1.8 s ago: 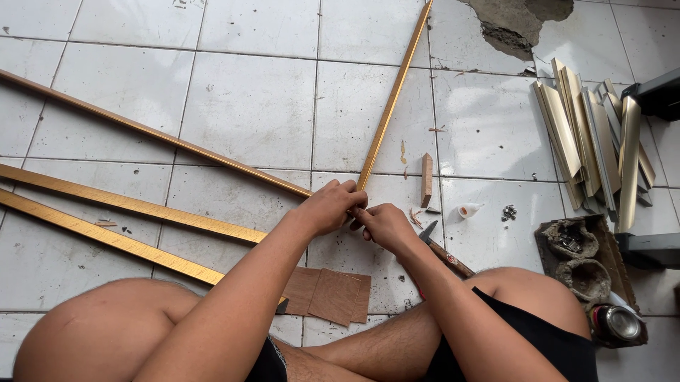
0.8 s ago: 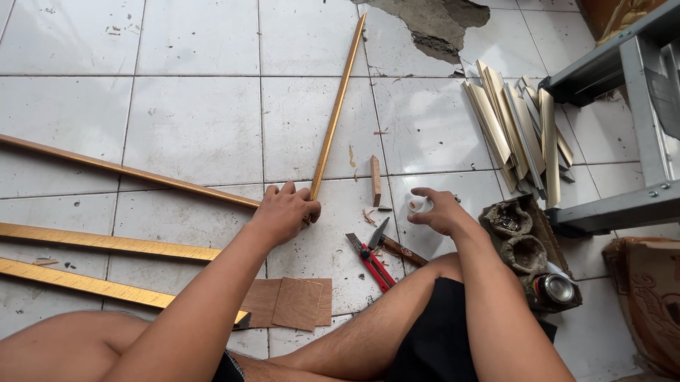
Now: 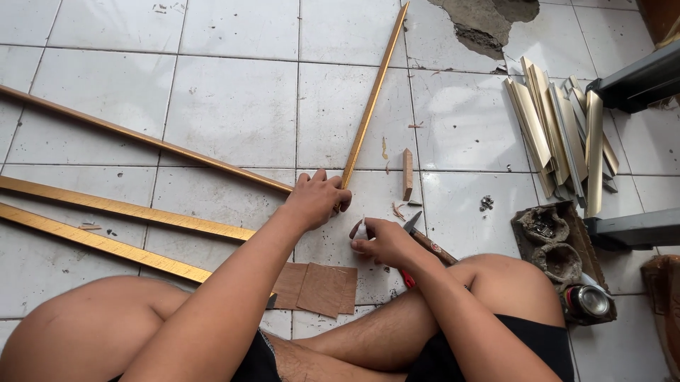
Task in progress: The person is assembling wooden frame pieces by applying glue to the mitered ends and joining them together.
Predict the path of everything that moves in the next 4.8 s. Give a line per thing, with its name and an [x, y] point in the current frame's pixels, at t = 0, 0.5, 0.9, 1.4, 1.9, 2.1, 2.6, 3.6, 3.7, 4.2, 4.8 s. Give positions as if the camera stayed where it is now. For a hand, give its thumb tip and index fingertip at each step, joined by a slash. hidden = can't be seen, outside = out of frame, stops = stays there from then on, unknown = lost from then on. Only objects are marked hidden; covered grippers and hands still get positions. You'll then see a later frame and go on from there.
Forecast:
small white glue bottle: [361, 233] [355, 232] [352, 229] [351, 227] [352, 227] [351, 226] [350, 226] [350, 225] [350, 225] [355, 226] [377, 194]
right hand: [354, 245]/[355, 238] [351, 243]/[361, 240] [347, 239]/[362, 239] [346, 237]/[358, 238] [347, 234]/[359, 233] [347, 233]/[358, 231] [348, 233]/[357, 229] [346, 231]/[356, 230] [346, 231]/[356, 230] [354, 234]/[363, 234] [379, 191]/[374, 185]

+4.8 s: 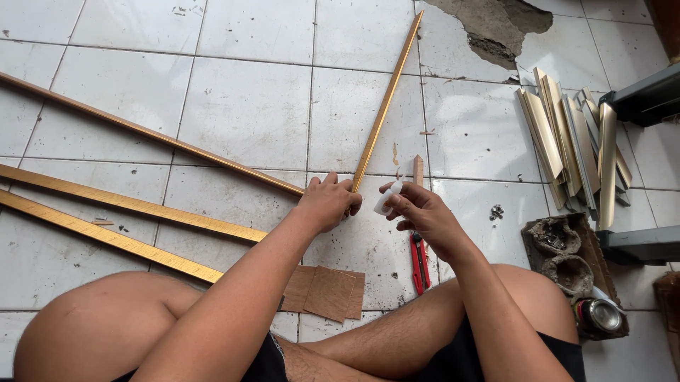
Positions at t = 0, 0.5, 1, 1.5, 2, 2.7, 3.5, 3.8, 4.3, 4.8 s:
long gold frame strip: [160, 139] [159, 138] [158, 138] [159, 138] [159, 136] [157, 134] [159, 135] [165, 125] [173, 105] [164, 114]
short gold frame strip: [385, 107] [386, 107] [387, 106] [386, 107] [386, 106] [387, 105] [386, 105] [390, 106] [397, 108] [404, 122]
small white glue bottle: [388, 198] [403, 192] [455, 193] [450, 197] stops
left hand: [342, 208]/[348, 215] [343, 208]/[348, 216] [343, 210]/[349, 215] [343, 211]/[348, 215] [349, 213]/[355, 186] [336, 210]/[333, 200] [361, 214]/[321, 179] [360, 213]/[323, 172] [343, 210]/[328, 188] [350, 221]/[329, 199]
right hand: [391, 195]/[384, 189] [403, 192]/[404, 184] [450, 200]/[458, 195] [457, 202]/[478, 191] [409, 203]/[411, 192] [389, 201]/[391, 196] [365, 201]/[368, 198] [366, 200]/[368, 197] [368, 199]/[369, 196] [379, 168]/[363, 178]

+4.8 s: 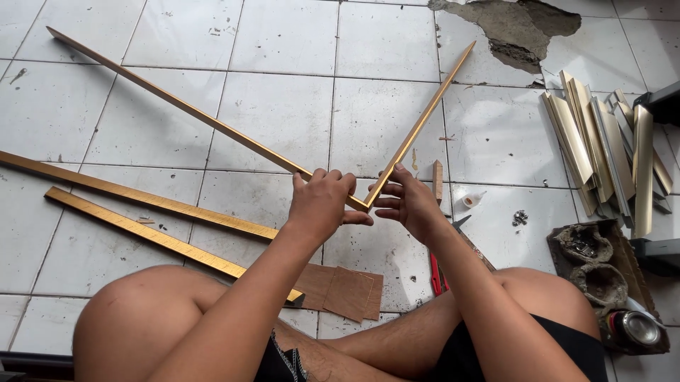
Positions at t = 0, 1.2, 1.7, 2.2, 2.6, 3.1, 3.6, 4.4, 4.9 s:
long gold frame strip: [206, 120] [206, 134] [206, 118] [203, 85] [212, 71] [173, 83] [153, 112] [223, 88] [172, 134]
short gold frame strip: [421, 123] [427, 141] [448, 111] [475, 99] [545, 179] [546, 301] [548, 271] [512, 106] [432, 140]
left hand: [369, 217]/[349, 196] [327, 196]/[314, 195] [329, 193]/[316, 190] [333, 183]/[321, 177] [325, 184]/[319, 166] [333, 185]/[326, 175] [336, 182]/[326, 177] [338, 193]/[325, 187] [318, 194]/[297, 197]
right hand: [396, 166]/[382, 177] [380, 199]/[381, 200] [382, 196]/[386, 191] [388, 195]/[392, 184] [369, 220]/[375, 204] [366, 232]/[364, 216] [375, 219]/[376, 205] [386, 206]/[388, 194] [390, 191]/[385, 187]

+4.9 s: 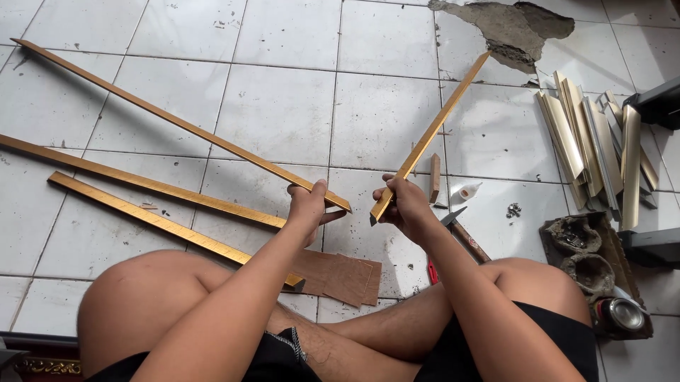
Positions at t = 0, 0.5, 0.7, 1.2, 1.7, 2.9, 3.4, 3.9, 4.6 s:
long gold frame strip: [181, 123] [197, 125] [208, 128] [211, 135] [211, 139] [209, 149] stops
short gold frame strip: [431, 133] [414, 117] [414, 113] [411, 101] [407, 103] [397, 102] stops
left hand: [321, 184]/[300, 187] [357, 198]/[358, 184] [365, 199]/[367, 190] [363, 207]/[359, 204] stops
right hand: [391, 181]/[386, 179] [392, 176]/[404, 173] [389, 178]/[409, 169] [382, 175]/[403, 154] [374, 182]/[370, 179] [372, 183]/[368, 182] stops

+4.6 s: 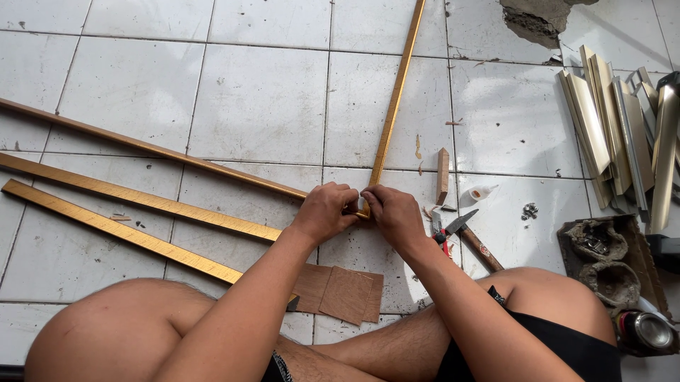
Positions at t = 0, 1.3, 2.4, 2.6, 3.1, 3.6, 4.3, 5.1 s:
small white glue bottle: [479, 193] [479, 193] [479, 193] [479, 193] [488, 191] [380, 226] [380, 230] [382, 232]
left hand: [359, 218]/[350, 213] [357, 218]/[352, 207] [362, 222]/[368, 211] [362, 223]/[367, 212] [365, 224]/[372, 213] [358, 222]/[366, 210] stops
right hand: [371, 193]/[366, 194] [370, 199]/[365, 198] [439, 183]/[443, 171] [531, 177]/[542, 164] [477, 188]/[486, 183] [378, 237]/[384, 230] [382, 241]/[388, 234] [382, 241]/[388, 235]

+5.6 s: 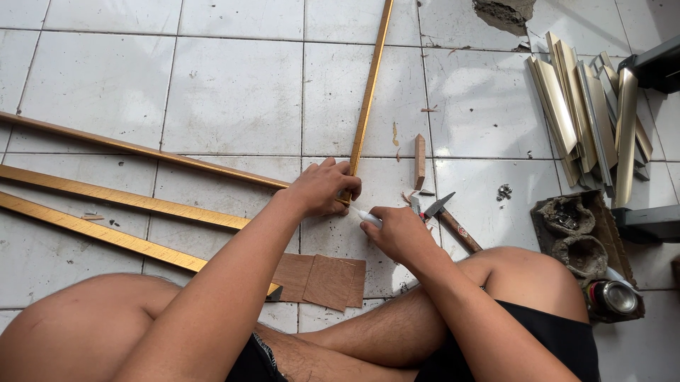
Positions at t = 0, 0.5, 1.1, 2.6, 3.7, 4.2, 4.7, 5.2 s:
long gold frame strip: [149, 153] [149, 153] [149, 153] [149, 152] [162, 156] [154, 151] stops
small white glue bottle: [368, 218] [368, 216] [369, 215] [369, 213] [467, 175] stops
right hand: [367, 226]/[372, 220] [367, 226]/[371, 221] [367, 223]/[372, 220] [368, 223]/[372, 220] [472, 189]/[497, 173] [370, 213]/[372, 215] [354, 209]/[364, 204] [355, 220]/[354, 214]

